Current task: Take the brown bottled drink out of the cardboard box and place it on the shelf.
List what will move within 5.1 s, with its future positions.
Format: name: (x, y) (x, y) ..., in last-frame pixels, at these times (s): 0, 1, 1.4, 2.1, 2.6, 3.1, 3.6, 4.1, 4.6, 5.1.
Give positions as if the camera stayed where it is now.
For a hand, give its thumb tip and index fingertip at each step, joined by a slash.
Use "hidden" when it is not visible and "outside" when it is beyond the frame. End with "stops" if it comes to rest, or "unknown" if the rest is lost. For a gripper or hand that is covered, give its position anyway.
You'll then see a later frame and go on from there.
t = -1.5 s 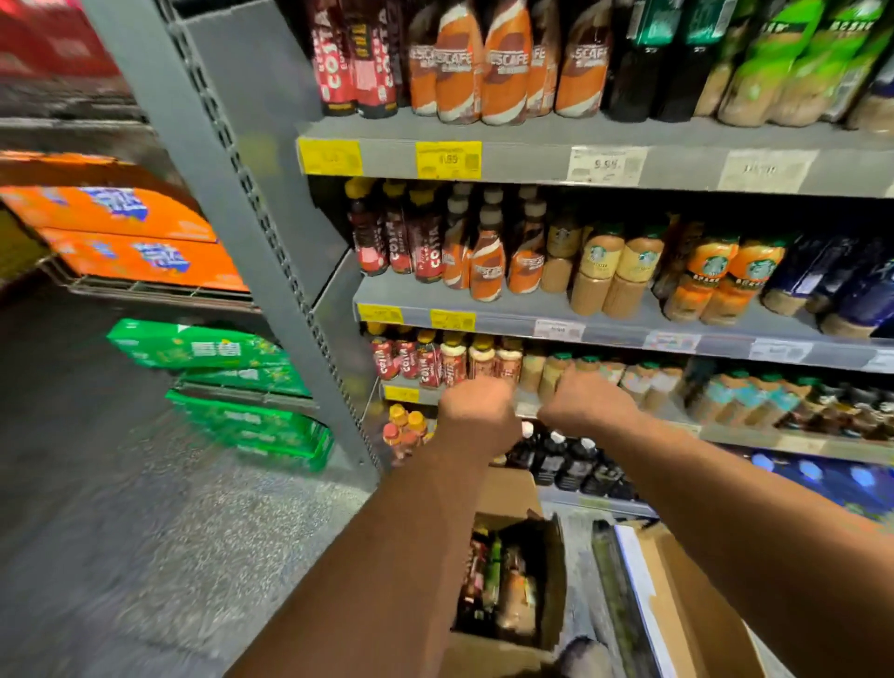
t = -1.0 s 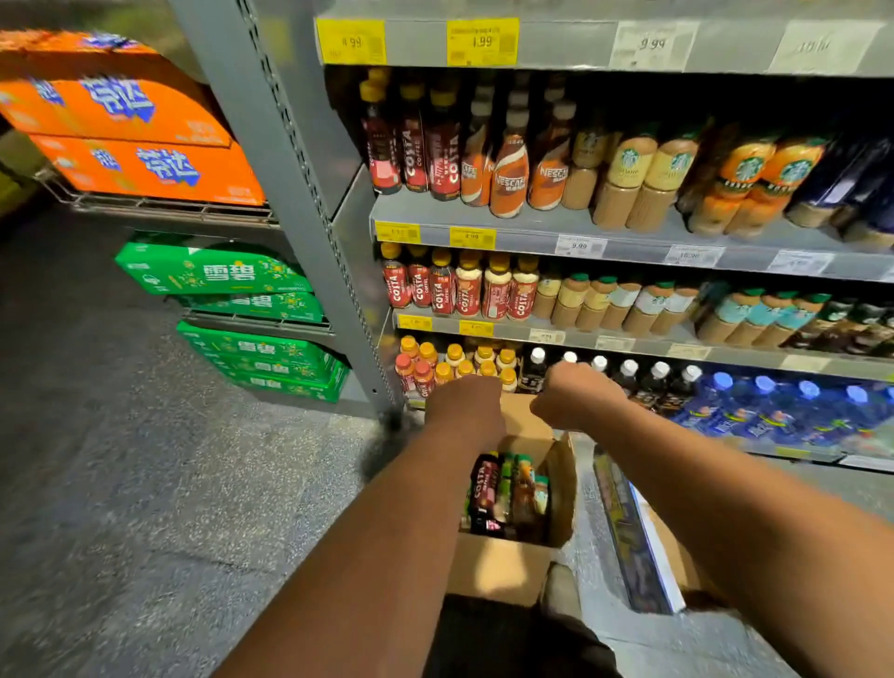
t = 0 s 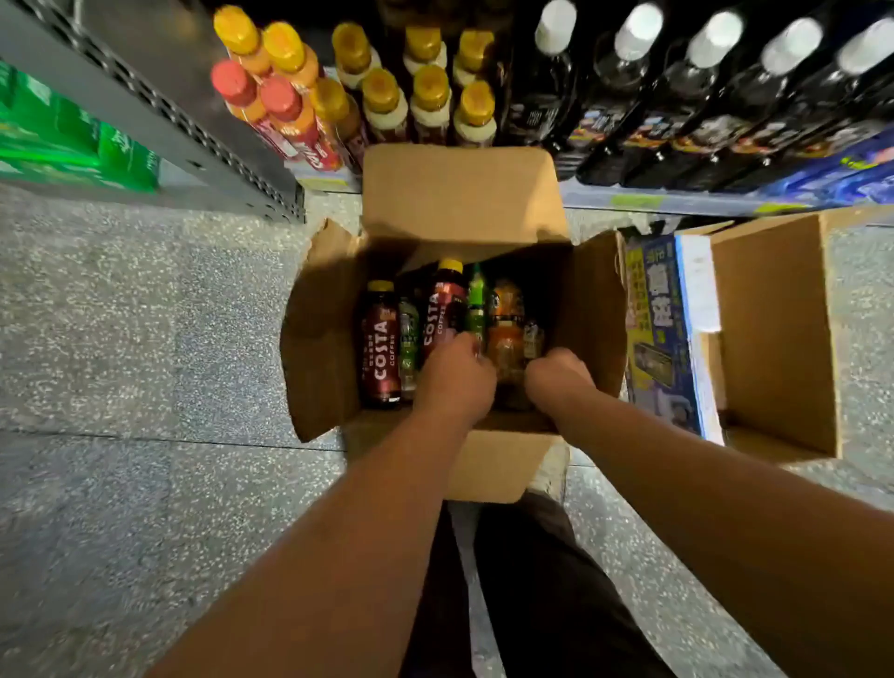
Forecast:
orange Starbucks bottle: (506, 328) (518, 329) (509, 335) (462, 286) (518, 246) (734, 258) hidden hidden hidden hidden
brown Starbucks latte bottle: (532, 340) (532, 340) (532, 336) (509, 287) (638, 262) hidden hidden hidden hidden hidden
left hand: (482, 352)/(481, 340) (543, 341)/(530, 352) (519, 336)/(510, 348) (485, 311)/(463, 297) (555, 300)/(515, 261) outside/(735, 279) unknown
right hand: (533, 366)/(543, 361) (545, 343)/(513, 347) (523, 347)/(500, 345) (483, 295)/(470, 287) (561, 284)/(558, 254) outside/(798, 295) unknown

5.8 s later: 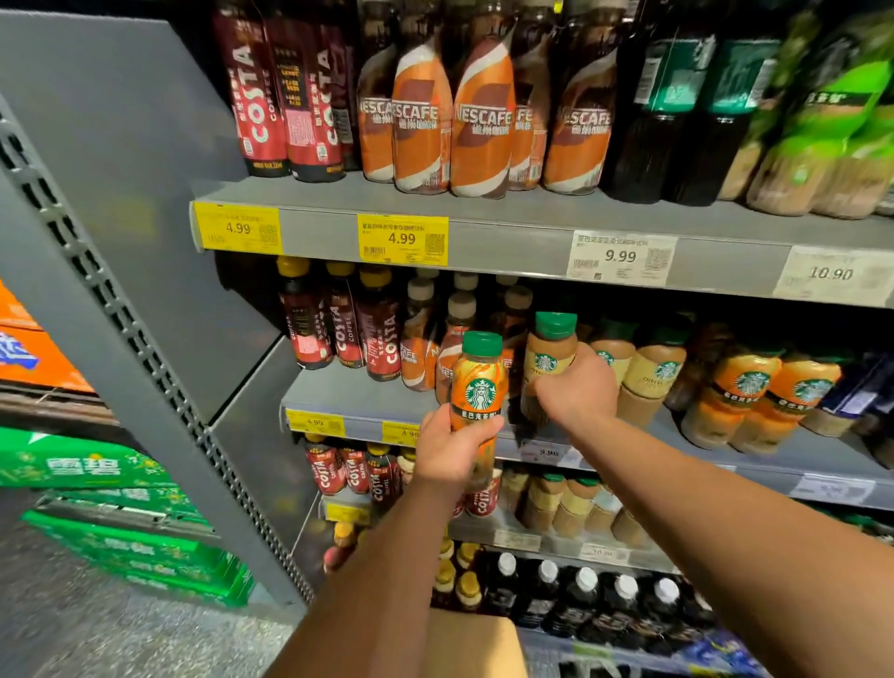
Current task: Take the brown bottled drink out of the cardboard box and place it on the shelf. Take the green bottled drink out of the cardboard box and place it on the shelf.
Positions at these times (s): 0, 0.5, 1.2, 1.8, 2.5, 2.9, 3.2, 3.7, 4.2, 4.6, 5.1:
orange Starbucks bottle: (478, 403) (487, 398) (478, 398) (737, 516) (890, 447) (862, 416) (868, 396) (834, 398) (792, 395) (800, 401) (800, 401)
left hand: (510, 412)/(490, 401) (516, 409)/(503, 402) (512, 411)/(501, 406) (741, 524)/(727, 501) (829, 418)/(828, 451) (818, 407)/(807, 432) (817, 396)/(799, 418) (806, 394)/(801, 419) (773, 390)/(752, 418) (768, 475)/(733, 479) outside/(563, 657)
right hand: (536, 361)/(550, 365) (533, 377)/(554, 370) (526, 432)/(524, 403) (665, 553)/(690, 524) (837, 483)/(841, 457) (826, 443)/(826, 429) (830, 420)/(832, 407) (803, 435)/(799, 403) (765, 431)/(761, 399) (782, 464)/(796, 466) outside/(660, 656)

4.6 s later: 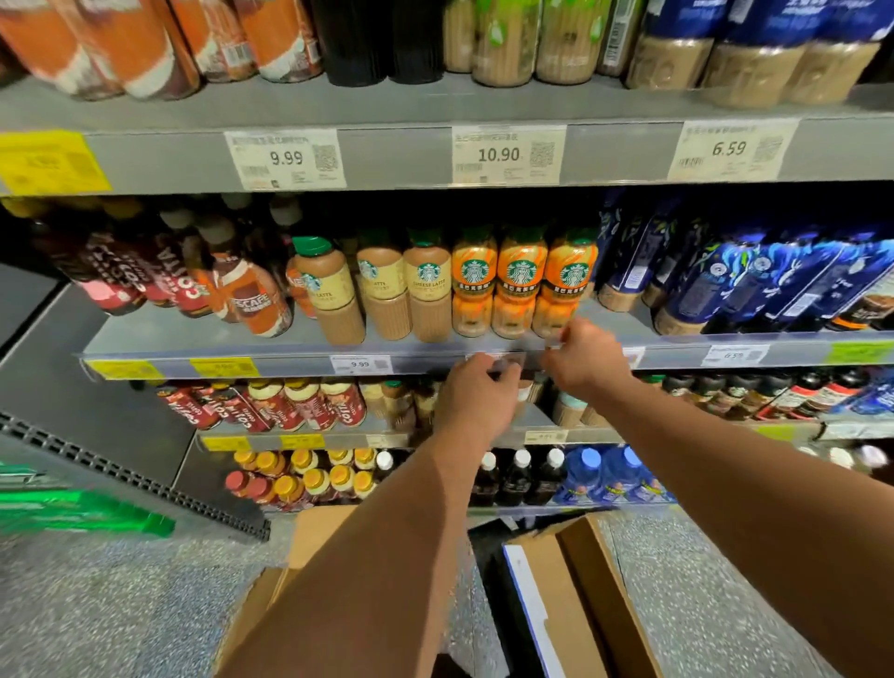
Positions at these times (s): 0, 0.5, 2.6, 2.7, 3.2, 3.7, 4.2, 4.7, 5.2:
green Starbucks bottle: hidden hidden (375, 619) (378, 614) (379, 616) (339, 619) (294, 619) outside hidden
green Starbucks bottle: hidden hidden (403, 633) (403, 634) (409, 640) (373, 642) (344, 630) (285, 675) outside
left hand: (515, 358)/(501, 364) (298, 566)/(302, 538) (380, 650)/(384, 654) (397, 645)/(393, 649) (397, 630)/(388, 642) (351, 661)/(338, 642) (324, 629)/(318, 628) outside/(233, 663) outside
right hand: (542, 345)/(556, 345) (373, 546)/(393, 522) outside (375, 677)/(392, 670) (389, 664)/(406, 666) (362, 661)/(366, 656) (322, 653)/(336, 634) outside/(276, 674) outside

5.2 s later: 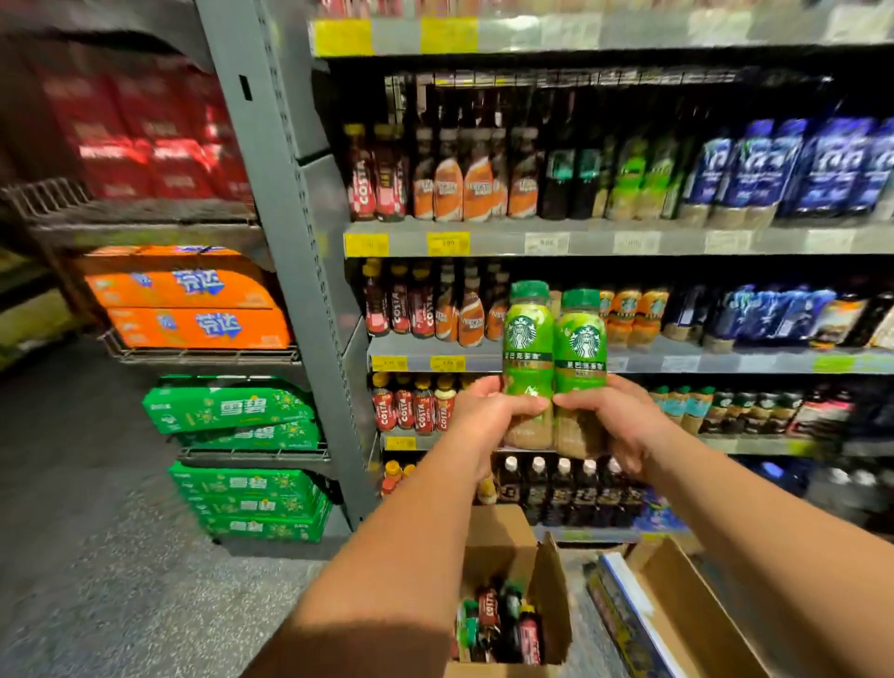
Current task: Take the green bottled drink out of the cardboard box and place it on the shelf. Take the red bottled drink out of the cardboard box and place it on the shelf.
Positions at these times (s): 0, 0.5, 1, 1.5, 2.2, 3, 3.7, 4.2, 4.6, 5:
green Starbucks bottle: (528, 363) (607, 281) (609, 204) (629, 159) (636, 177) stops
green Starbucks bottle: (581, 372) (662, 294) (657, 218) (669, 167) (671, 171) stops
left hand: (551, 409)/(524, 387) (648, 298)/(603, 314) (631, 224)/(606, 224) (648, 175)/(638, 170) (654, 190)/(636, 185) (626, 206)/(613, 193) (563, 223)/(557, 225) (505, 336)/(500, 336) (491, 449)/(487, 444) (494, 517)/(489, 520)
right hand: (551, 403)/(563, 378) (626, 328)/(634, 309) (627, 245)/(633, 231) (644, 189)/(653, 178) (645, 197)/(654, 187) (650, 204)/(659, 214) (600, 228)/(608, 233) (526, 335)/(537, 334) (518, 451)/(527, 455) (527, 522)/(537, 526)

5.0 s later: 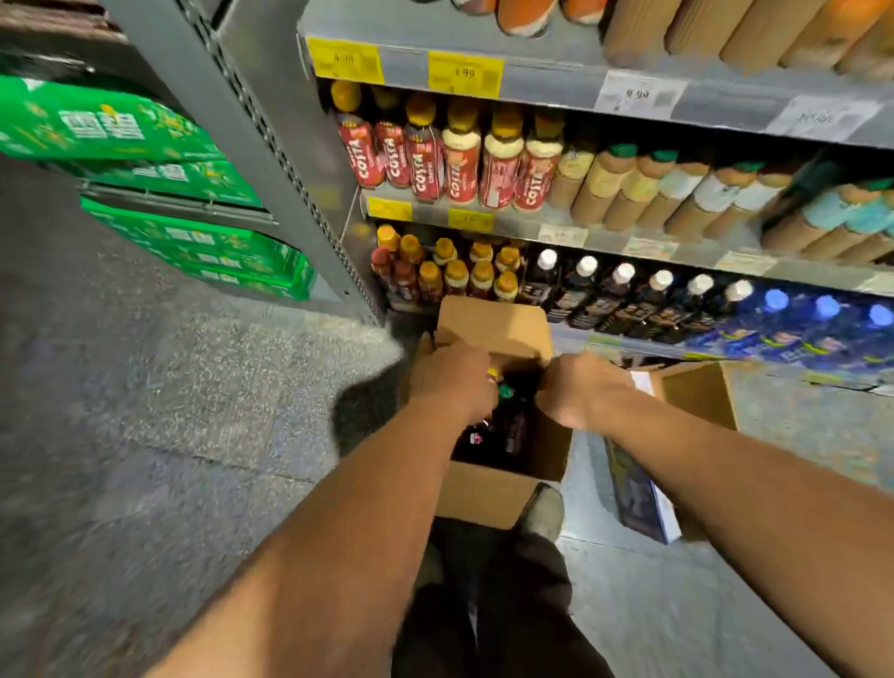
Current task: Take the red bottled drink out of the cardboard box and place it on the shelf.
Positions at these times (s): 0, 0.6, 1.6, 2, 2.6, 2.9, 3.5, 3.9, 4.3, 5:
red Costa coffee bottle: (432, 401) (432, 401) (440, 412) (455, 395) (451, 378) (456, 379) (379, 395) hidden hidden hidden
red Costa coffee bottle: (480, 399) (480, 399) (482, 402) (483, 396) (490, 375) (514, 371) (609, 341) hidden hidden hidden
left hand: (491, 379)/(484, 375) (475, 418)/(472, 413) (458, 421)/(443, 419) (474, 405)/(453, 399) (477, 392)/(456, 383) (497, 380)/(463, 365) (522, 385)/(410, 325) unknown
right hand: (541, 390)/(555, 394) (515, 432)/(521, 438) (472, 418)/(486, 418) (480, 430)/(481, 414) (482, 423)/(475, 395) (492, 452)/(495, 382) (521, 481)/(560, 336) unknown

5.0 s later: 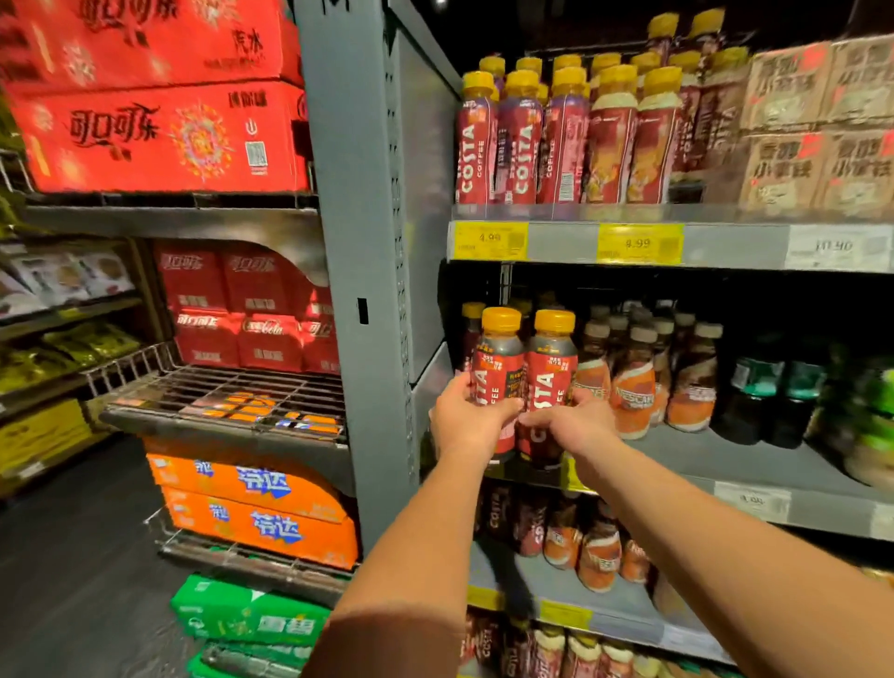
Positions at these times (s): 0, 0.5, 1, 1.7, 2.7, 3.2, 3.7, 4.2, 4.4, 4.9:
red Costa coffee bottle: (497, 383) (481, 363) (470, 370) (469, 379) (469, 379) hidden hidden hidden hidden hidden
red Costa coffee bottle: (548, 387) (523, 365) (511, 373) (511, 381) (511, 381) hidden hidden hidden hidden hidden
left hand: (523, 403)/(498, 383) (506, 379)/(483, 371) (483, 389)/(450, 376) (533, 449)/(524, 438) outside outside outside outside outside outside
right hand: (519, 415)/(541, 393) (501, 401)/(513, 380) (489, 406)/(507, 393) (575, 443)/(595, 445) outside outside outside outside outside outside

